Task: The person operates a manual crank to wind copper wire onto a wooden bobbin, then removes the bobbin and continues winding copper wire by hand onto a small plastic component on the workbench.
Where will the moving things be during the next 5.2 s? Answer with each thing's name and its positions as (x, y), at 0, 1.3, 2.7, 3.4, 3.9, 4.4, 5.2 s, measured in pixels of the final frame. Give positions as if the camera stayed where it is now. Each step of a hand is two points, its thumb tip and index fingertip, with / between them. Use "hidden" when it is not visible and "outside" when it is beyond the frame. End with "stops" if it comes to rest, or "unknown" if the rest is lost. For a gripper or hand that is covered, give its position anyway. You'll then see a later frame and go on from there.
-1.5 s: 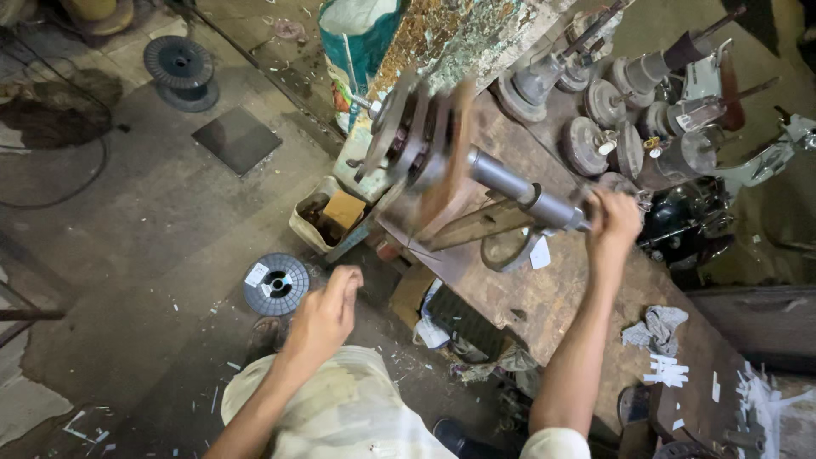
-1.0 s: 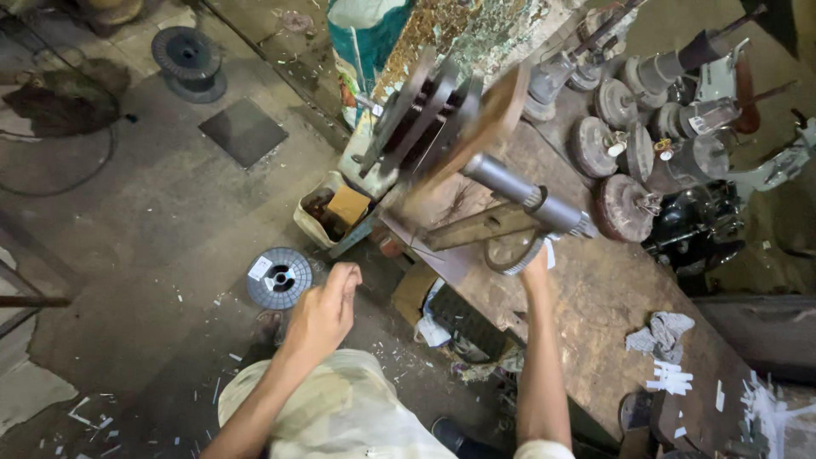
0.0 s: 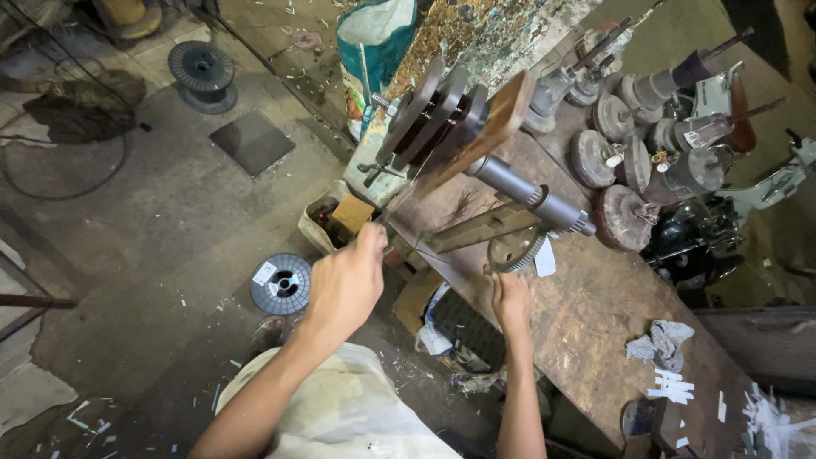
wooden coil winding bobbin: (446, 125) (441, 145) (432, 145) (442, 135) (439, 137) (441, 143) (446, 141)
metal crank handle: (492, 270) (569, 199) (516, 267) (592, 231) (572, 199) (548, 241) (535, 251)
thin copper wire: (389, 210) (371, 249) (363, 253) (363, 256) (363, 246) (380, 218) (403, 248)
left hand: (379, 247)/(375, 236) (358, 285)/(358, 272) (345, 294)/(348, 274) (348, 291)/(348, 279) (346, 280)/(348, 263) (371, 249)/(366, 239) (377, 309)/(380, 302)
right hand: (496, 278)/(496, 273) (573, 208)/(577, 198) (508, 264)/(514, 248) (605, 230)/(614, 223) (579, 201)/(582, 197) (535, 225)/(541, 216) (520, 234)/(530, 222)

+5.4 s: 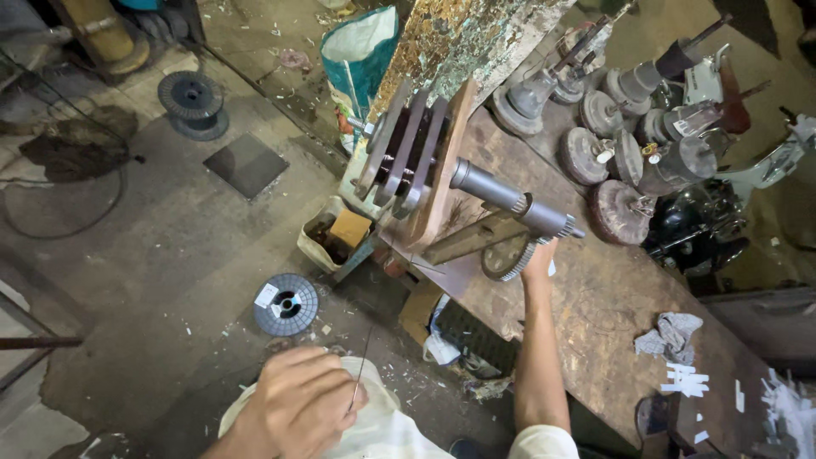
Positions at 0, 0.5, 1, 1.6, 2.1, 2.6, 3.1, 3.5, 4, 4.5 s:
wooden coil winding bobbin: (417, 153) (416, 162) (433, 137) (416, 164) (421, 163) (431, 153) (426, 169) (421, 149) (415, 165) (429, 177)
metal crank handle: (538, 242) (506, 276) (488, 274) (513, 308) (578, 229) (525, 264) (502, 281) (483, 286) (512, 312) (568, 215)
thin copper wire: (363, 357) (380, 244) (379, 230) (363, 250) (355, 253) (364, 246) (372, 226) (372, 234) (363, 254) (359, 258)
left hand: (354, 403)/(346, 391) (365, 271)/(367, 262) (364, 250)/(373, 257) (353, 274)/(356, 273) (344, 281)/(347, 276) (353, 278)/(355, 270) (357, 242)/(361, 242) (359, 253)/(364, 256) (352, 279)/(355, 279) (347, 286)/(350, 284)
right hand: (521, 225)/(525, 215) (498, 275)/(500, 262) (491, 281)/(492, 274) (518, 329)/(522, 325) (590, 226)/(589, 222) (503, 256)/(507, 245) (495, 279)/(495, 264) (485, 298)/(488, 293) (522, 332)/(518, 324) (573, 222)/(576, 209)

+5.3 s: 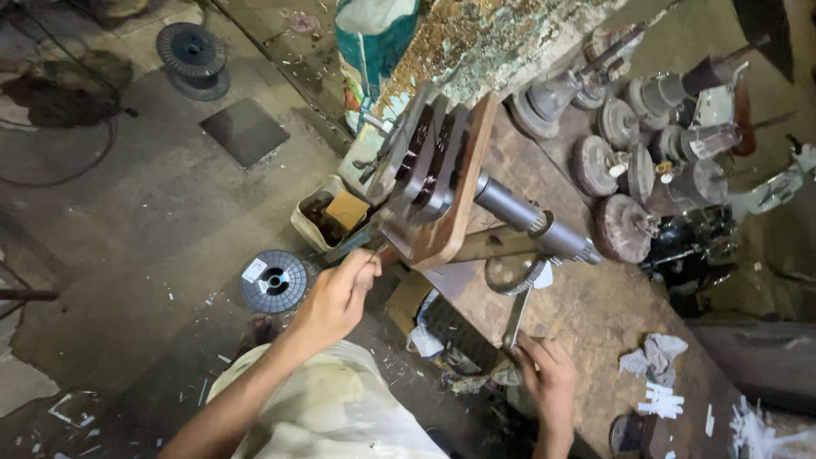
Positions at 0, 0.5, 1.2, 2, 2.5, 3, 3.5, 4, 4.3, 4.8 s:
wooden coil winding bobbin: (437, 163) (433, 159) (437, 156) (450, 141) (445, 162) (453, 143) (451, 141) (444, 144) (439, 154) (446, 159)
metal crank handle: (516, 319) (516, 314) (582, 271) (528, 264) (500, 302) (504, 309) (535, 314) (604, 232) (549, 254) (529, 315)
thin copper wire: (386, 242) (371, 247) (376, 258) (373, 244) (373, 250) (379, 239) (383, 242) (382, 240) (380, 243) (382, 249)
left hand: (369, 270)/(372, 268) (357, 275)/(360, 270) (362, 287)/(366, 284) (355, 279)/(360, 275) (359, 276)/(362, 273) (363, 264)/(364, 264) (368, 264)/(371, 263) (368, 267)/(370, 265) (366, 269)/(368, 267) (368, 272)/(369, 272)
right hand: (516, 349)/(520, 335) (521, 346)/(523, 332) (615, 278)/(620, 269) (509, 258)/(521, 246) (498, 320)/(499, 314) (501, 334)/(505, 322) (551, 343)/(551, 337) (616, 232)/(620, 227) (539, 236)/(540, 229) (535, 335)/(539, 330)

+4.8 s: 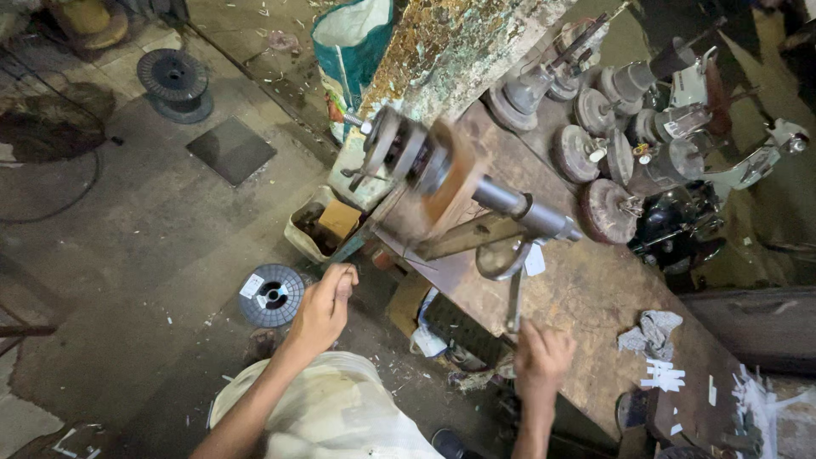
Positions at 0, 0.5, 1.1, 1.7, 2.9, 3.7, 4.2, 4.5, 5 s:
metal crank handle: (515, 303) (575, 215) (481, 279) (578, 232) (568, 214) (495, 274) (494, 273) (491, 273) (488, 286)
left hand: (351, 275)/(353, 275) (345, 278)/(348, 276) (344, 278)/(346, 277) (345, 282)/(346, 276) (341, 280)/(344, 275) (347, 270)/(349, 268) (351, 265)/(356, 262) (354, 259)/(359, 258) (361, 262)/(364, 258)
right hand: (523, 323)/(525, 318) (588, 207)/(590, 203) (486, 292)/(486, 286) (595, 236)/(597, 231) (580, 212)/(583, 209) (489, 273)/(491, 257) (488, 273)/(490, 262) (487, 275)/(489, 264) (484, 301)/(488, 299)

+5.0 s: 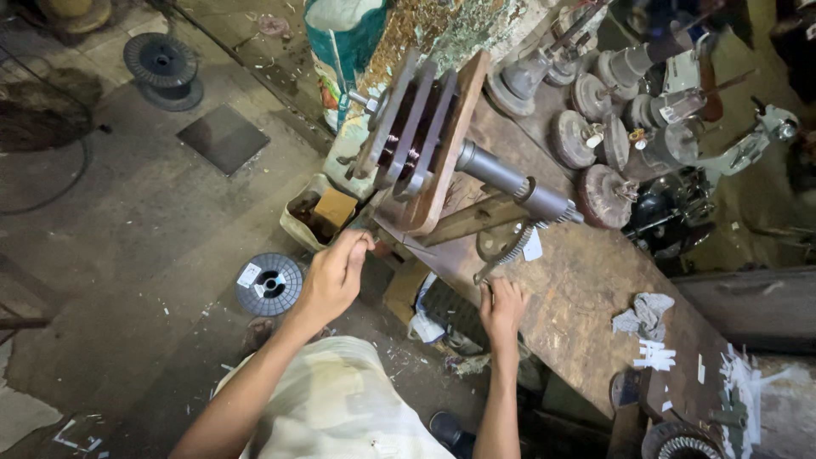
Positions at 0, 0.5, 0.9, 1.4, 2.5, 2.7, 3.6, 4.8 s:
wooden coil winding bobbin: (421, 131) (435, 124) (434, 140) (430, 137) (424, 121) (431, 122) (440, 133) (410, 129)
metal crank handle: (488, 270) (521, 282) (574, 228) (506, 256) (493, 262) (525, 275) (532, 244) (532, 244)
thin copper wire: (376, 223) (369, 228) (367, 232) (368, 227) (383, 183) (371, 164) (460, 125) (373, 234)
left hand: (363, 244)/(365, 241) (356, 254)/(360, 250) (354, 257)/(358, 253) (354, 250)/(357, 246) (375, 187)/(382, 189) (375, 171)/(379, 173) (442, 140)/(450, 130) (366, 265)/(371, 249)
right hand: (484, 286)/(488, 284) (535, 308)/(535, 301) (596, 224)/(597, 221) (501, 237)/(504, 231) (497, 267)/(498, 265) (541, 274)/(544, 265) (434, 175)/(433, 182) (435, 176)/(429, 168)

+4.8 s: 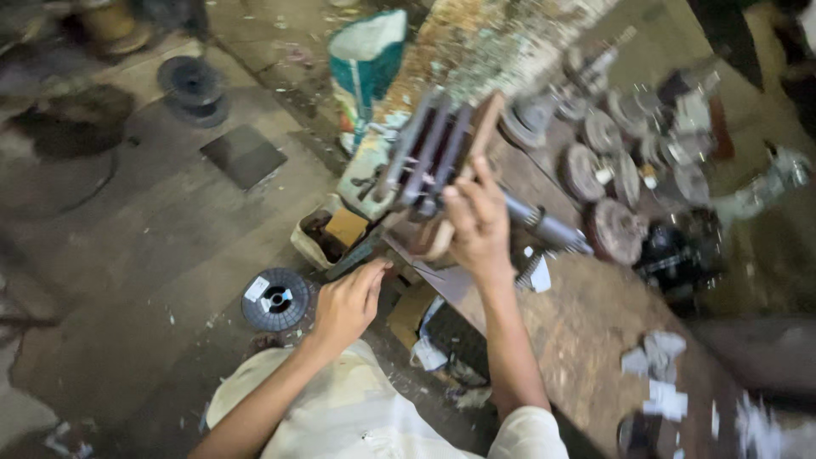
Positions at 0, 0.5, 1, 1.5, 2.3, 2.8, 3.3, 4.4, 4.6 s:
wooden coil winding bobbin: (441, 159) (454, 167) (467, 176) (480, 184) (463, 172) (469, 169) (446, 178) (467, 180) (450, 182)
metal crank handle: (527, 272) hidden hidden hidden (515, 315) (555, 327) (577, 233) (510, 330) (527, 333)
thin copper wire: (393, 252) (403, 260) (413, 268) (423, 276) (412, 273) (412, 275) (406, 276) (418, 264) (413, 268)
right hand: (458, 205)/(454, 196) (394, 159)/(400, 112) unknown

